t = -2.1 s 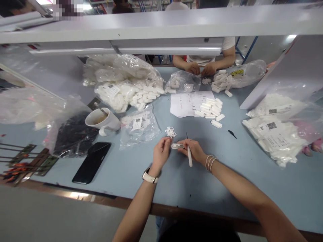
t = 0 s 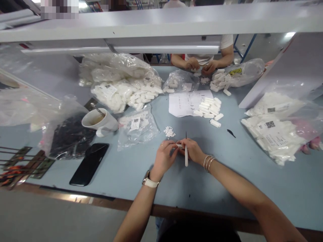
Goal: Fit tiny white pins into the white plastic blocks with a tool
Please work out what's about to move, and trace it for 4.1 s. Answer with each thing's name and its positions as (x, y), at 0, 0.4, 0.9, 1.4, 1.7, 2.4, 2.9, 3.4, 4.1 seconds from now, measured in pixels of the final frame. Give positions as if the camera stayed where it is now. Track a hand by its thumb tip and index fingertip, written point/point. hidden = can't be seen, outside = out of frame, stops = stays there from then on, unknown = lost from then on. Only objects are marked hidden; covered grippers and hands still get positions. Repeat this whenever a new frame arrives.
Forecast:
left hand: (177, 147)/(178, 147) (177, 147)/(179, 147) (177, 148)/(176, 143) (179, 148)/(176, 145) (178, 147)/(175, 146) (160, 141)/(162, 142) (161, 148)/(164, 149) (178, 148)/(180, 147) (177, 147)/(179, 148)

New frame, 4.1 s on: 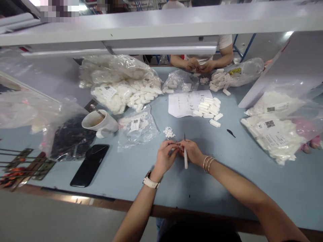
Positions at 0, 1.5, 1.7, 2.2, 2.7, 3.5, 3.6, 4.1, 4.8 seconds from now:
left hand: (177, 148)/(179, 148) (167, 141)/(169, 139) (167, 141)/(169, 142) (177, 147)/(178, 147) (178, 148)/(181, 147) (179, 148)/(177, 146) (179, 148)/(176, 146) (168, 142)/(171, 134) (160, 144)/(163, 142)
right hand: (179, 149)/(182, 152) (176, 150)/(175, 146) (176, 150)/(176, 146) (178, 149)/(184, 151) (181, 149)/(183, 151) (180, 149)/(183, 154) (179, 149)/(182, 153) (176, 151)/(175, 147) (176, 151)/(175, 148)

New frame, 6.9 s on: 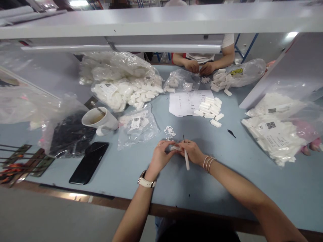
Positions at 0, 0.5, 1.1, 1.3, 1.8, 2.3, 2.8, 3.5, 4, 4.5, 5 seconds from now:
left hand: (175, 149)/(175, 143) (177, 150)/(173, 143) (162, 143)/(165, 143) (164, 146)/(165, 147) (164, 146)/(166, 148) (176, 148)/(177, 149) (176, 148)/(178, 149) (176, 149)/(177, 144) (176, 147)/(174, 144) (168, 144)/(170, 144) (167, 146)/(171, 145)
right hand: (178, 150)/(179, 152) (179, 150)/(175, 152) (176, 151)/(175, 146) (176, 151)/(175, 146) (176, 150)/(176, 148) (178, 149)/(182, 152) (179, 148)/(182, 152) (179, 149)/(182, 153) (178, 149)/(181, 153) (176, 150)/(175, 146) (177, 150)/(175, 146)

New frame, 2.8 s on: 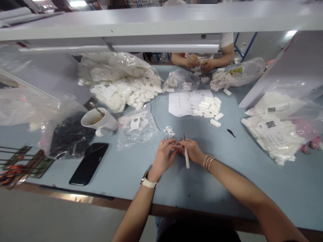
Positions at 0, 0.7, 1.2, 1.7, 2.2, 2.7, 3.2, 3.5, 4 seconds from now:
left hand: (176, 148)/(178, 149) (176, 149)/(177, 144) (175, 147)/(174, 144) (168, 144)/(170, 144) (166, 146)/(171, 145) (166, 143)/(167, 145) (169, 144)/(171, 145) (170, 145)/(172, 147) (176, 149)/(177, 150)
right hand: (178, 148)/(182, 152) (178, 149)/(182, 152) (177, 149)/(181, 153) (176, 150)/(175, 146) (176, 150)/(175, 146) (176, 150)/(175, 147) (177, 149)/(179, 150) (177, 150)/(182, 152) (178, 148)/(181, 151)

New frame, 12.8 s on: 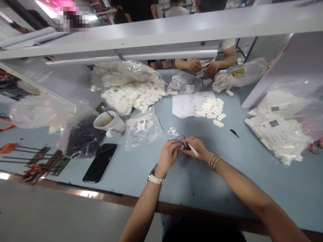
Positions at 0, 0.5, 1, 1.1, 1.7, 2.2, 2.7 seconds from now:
left hand: (179, 146)/(182, 146) (179, 147)/(181, 147) (179, 148)/(182, 147) (179, 148)/(183, 148) (171, 145)/(173, 145) (178, 147)/(179, 147) (180, 148)/(181, 149)

